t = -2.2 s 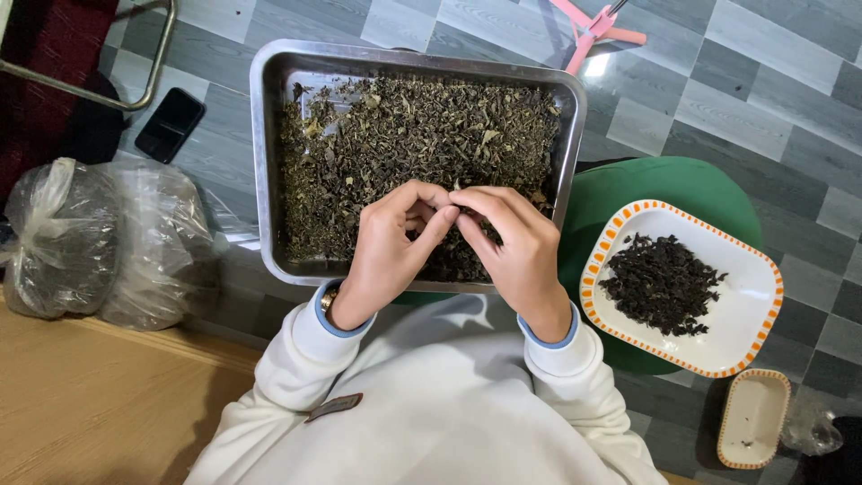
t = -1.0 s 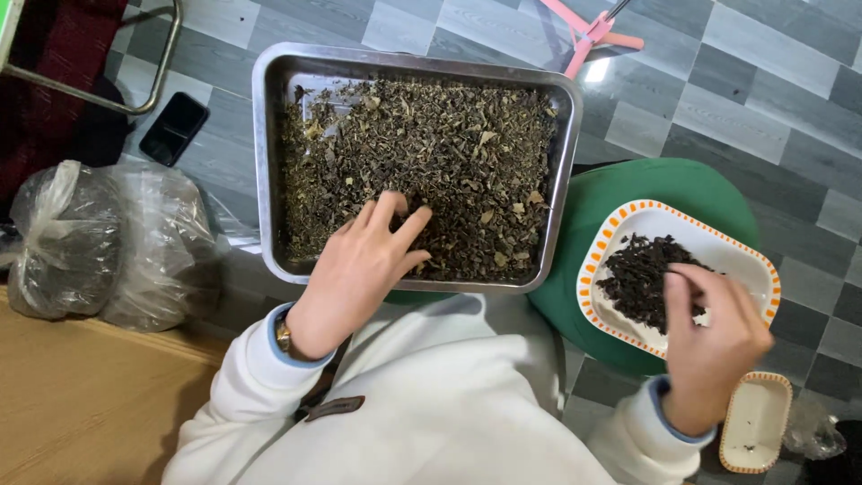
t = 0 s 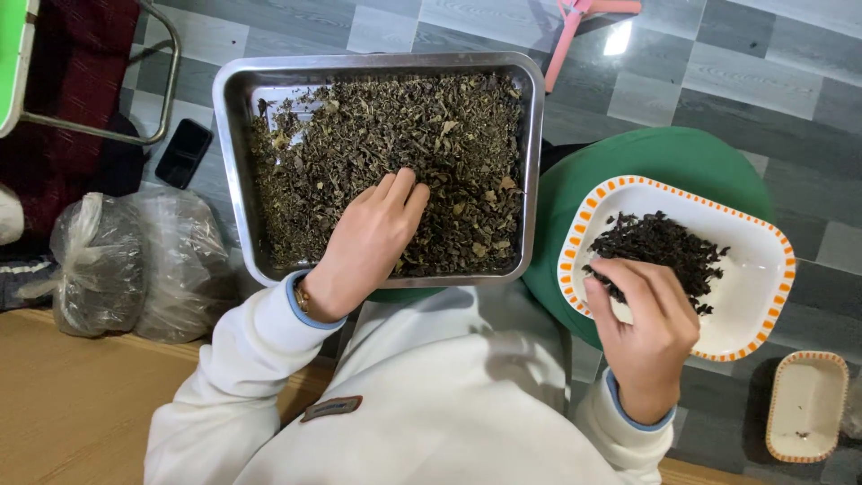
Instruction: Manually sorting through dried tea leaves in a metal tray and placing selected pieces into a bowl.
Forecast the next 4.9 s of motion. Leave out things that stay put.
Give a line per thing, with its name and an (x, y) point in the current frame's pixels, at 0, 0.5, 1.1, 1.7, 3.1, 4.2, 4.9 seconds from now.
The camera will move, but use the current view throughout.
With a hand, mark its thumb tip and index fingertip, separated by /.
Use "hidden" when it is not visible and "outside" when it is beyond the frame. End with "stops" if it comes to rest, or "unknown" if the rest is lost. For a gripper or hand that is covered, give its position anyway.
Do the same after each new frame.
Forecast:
left hand: (431, 238)/(433, 221) (452, 263)/(449, 257) (430, 272)/(435, 258) (441, 253)/(428, 223) (463, 266)/(465, 261) (439, 267)/(435, 211) (420, 233)/(415, 195)
right hand: (539, 259)/(544, 243) (466, 270)/(470, 254) (457, 265)/(456, 256) (692, 255)/(693, 265) (487, 268)/(487, 272) (459, 259)/(468, 221) (439, 225)/(431, 198)

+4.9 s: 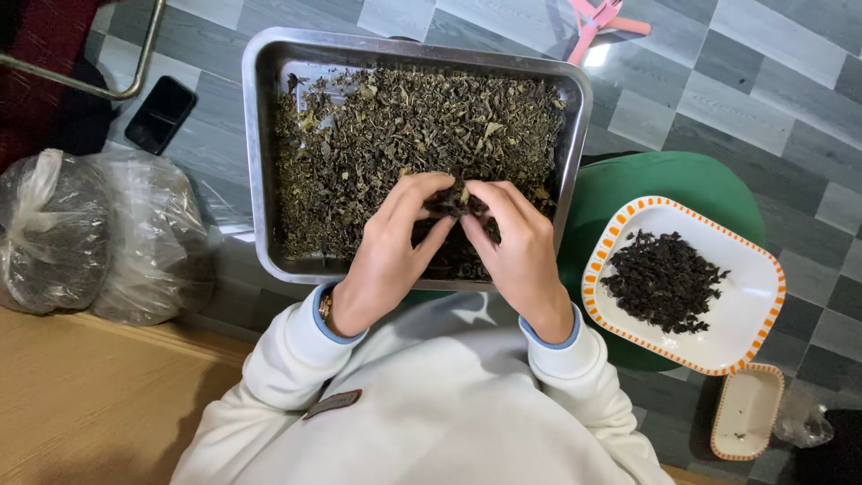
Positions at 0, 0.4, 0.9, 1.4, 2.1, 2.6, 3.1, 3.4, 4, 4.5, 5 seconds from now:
clump of dried tea leaves: (454, 201) (454, 191) (456, 195) (459, 194) (450, 197) (463, 214) (464, 219) (463, 220) hidden hidden hidden
left hand: (448, 218)/(454, 178) (446, 212)/(448, 172) (453, 215)/(447, 178) (451, 219)/(445, 178) (443, 217)/(437, 178) (460, 222)/(470, 197) (460, 219)/(470, 208) (458, 218)/(464, 215) (455, 230)/(456, 231) (434, 211)/(441, 209) (435, 131)/(421, 115)
right hand: (466, 212)/(466, 184) (461, 207)/(466, 174) (473, 204)/(473, 182) (483, 203)/(479, 189) (488, 212)/(485, 201) (472, 226)/(465, 214) (475, 220)/(466, 210) (472, 218)/(467, 212) (466, 230)/(465, 216) (498, 242)/(494, 242) (736, 309)/(744, 302)

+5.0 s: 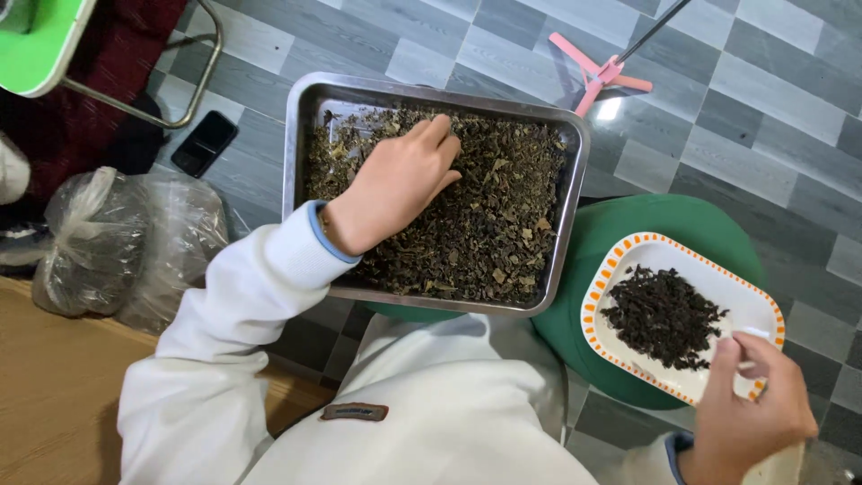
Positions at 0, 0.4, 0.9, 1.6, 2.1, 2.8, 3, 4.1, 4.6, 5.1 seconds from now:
left hand: (449, 170)/(438, 156) (455, 171)/(446, 158) (442, 168)/(451, 164) (441, 241)/(452, 234) (462, 279)/(472, 280) (497, 290)/(480, 273) (457, 188)/(456, 185) (471, 149)/(489, 141) (470, 261)/(475, 257) (481, 278)/(482, 277)
right hand: (736, 342)/(743, 336) (689, 334)/(695, 328) (653, 324)/(661, 316) (524, 308)/(532, 299) (476, 283)/(462, 266) (520, 309)/(527, 305) (641, 312)/(657, 318) (673, 335)/(681, 325) (514, 297)/(515, 283) (492, 284)/(493, 285)

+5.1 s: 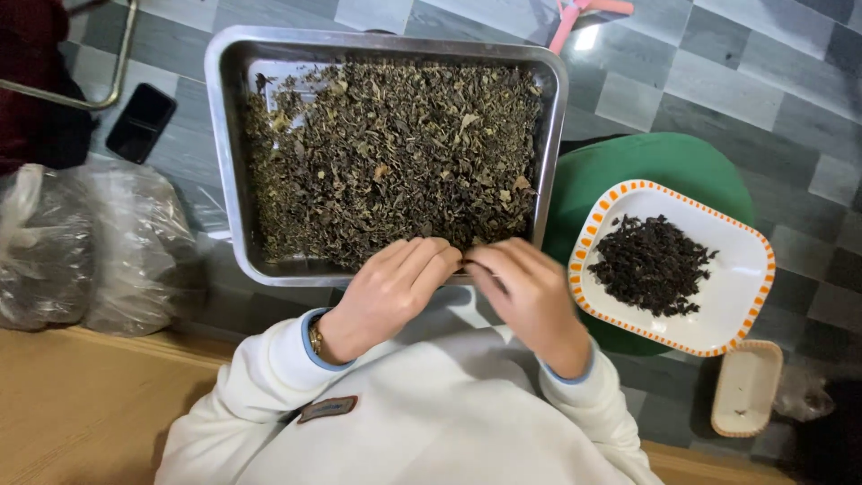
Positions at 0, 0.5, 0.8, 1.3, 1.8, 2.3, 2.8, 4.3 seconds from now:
left hand: (455, 254)/(456, 252) (397, 221)/(391, 195) (423, 215)/(414, 202) (444, 184)/(439, 175) (445, 193)/(435, 182) (442, 193)/(430, 195) (408, 204)/(398, 208) (421, 198)/(415, 199)
right hand: (469, 257)/(470, 258) (663, 252)/(688, 238) (459, 200)/(464, 189) (465, 188)/(467, 183) (470, 197)/(476, 192) (473, 195)/(475, 196) (439, 190)/(444, 181) (449, 196)/(450, 196)

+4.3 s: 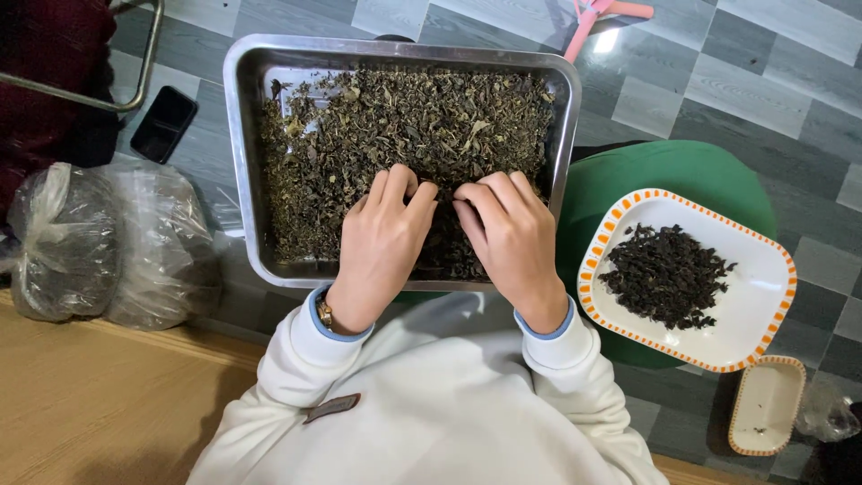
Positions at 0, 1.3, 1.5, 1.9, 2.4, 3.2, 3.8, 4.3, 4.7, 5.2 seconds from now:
small dark tea leaf piece: hidden (455, 221) (454, 222) (445, 253) hidden hidden hidden hidden hidden hidden
left hand: (432, 197)/(426, 198) (447, 218)/(455, 211) (446, 219)/(452, 217) (436, 250)/(438, 253) (399, 227)/(399, 225) (408, 197)/(402, 194) (405, 198)/(428, 189) (421, 193)/(414, 190) (399, 191)/(404, 193) (377, 191)/(388, 183)
right hand: (459, 196)/(460, 196) (465, 220)/(457, 210) (463, 222)/(457, 211) (450, 254)/(447, 246) (509, 253)/(503, 253) (485, 238)/(484, 232) (459, 206)/(454, 202) (457, 203)/(456, 200) (451, 199)/(453, 194) (455, 208)/(454, 212)

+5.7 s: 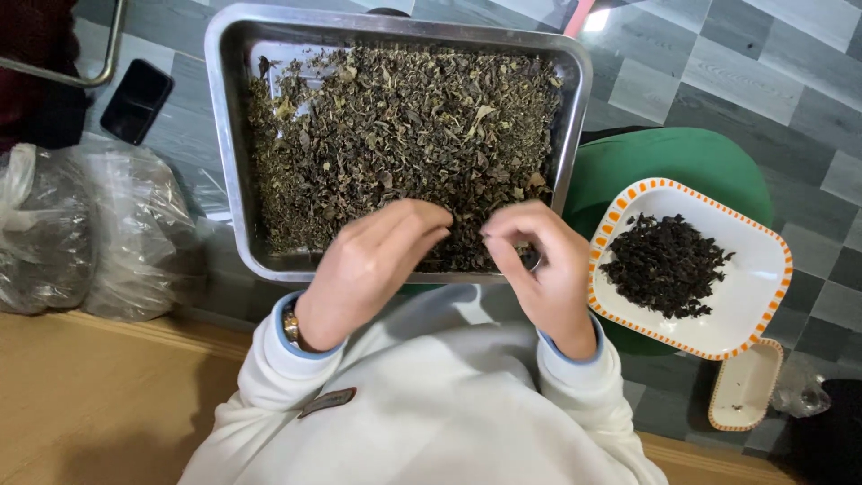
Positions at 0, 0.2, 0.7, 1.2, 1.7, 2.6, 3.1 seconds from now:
left hand: (439, 225)/(452, 221) (485, 267)/(502, 265) (639, 320)/(641, 323) (563, 323)/(550, 296) (418, 277)/(402, 247) (430, 260)/(415, 213) (447, 236)/(436, 174)
right hand: (488, 234)/(487, 233) (605, 244)/(604, 253) (731, 305)/(737, 309) (632, 288)/(637, 282) (474, 268)/(479, 252) (445, 255)/(449, 215) (445, 231)/(453, 182)

